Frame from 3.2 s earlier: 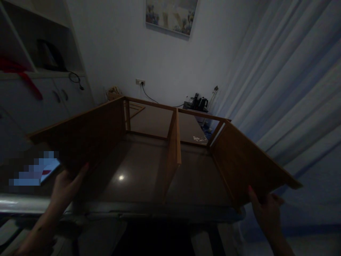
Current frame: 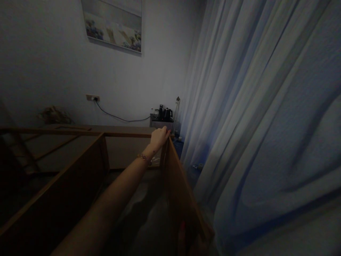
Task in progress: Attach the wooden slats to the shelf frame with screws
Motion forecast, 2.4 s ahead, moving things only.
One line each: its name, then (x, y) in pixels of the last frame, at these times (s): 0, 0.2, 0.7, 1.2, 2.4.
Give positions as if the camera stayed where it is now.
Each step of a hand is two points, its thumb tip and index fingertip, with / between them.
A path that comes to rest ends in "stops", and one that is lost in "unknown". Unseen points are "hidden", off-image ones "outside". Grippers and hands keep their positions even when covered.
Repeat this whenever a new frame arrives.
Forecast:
wooden shelf assembly with three panels: (80, 181) (79, 182) (79, 183) (80, 184) (82, 189)
right hand: (180, 228)/(178, 224) (182, 227)/(180, 223) (182, 225)/(181, 221) (182, 222)/(183, 219) (181, 218)/(181, 228)

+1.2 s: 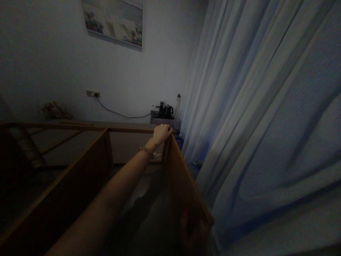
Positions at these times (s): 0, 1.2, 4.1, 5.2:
wooden shelf assembly with three panels: (85, 178) (87, 182) (115, 177) (115, 174)
right hand: (184, 213)/(184, 210) (183, 209)/(183, 218) (103, 248)/(115, 234) unknown

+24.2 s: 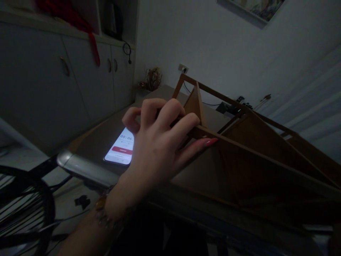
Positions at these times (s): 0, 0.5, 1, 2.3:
ladder-like wooden side frame: (245, 185) (269, 199) (270, 198) (258, 195)

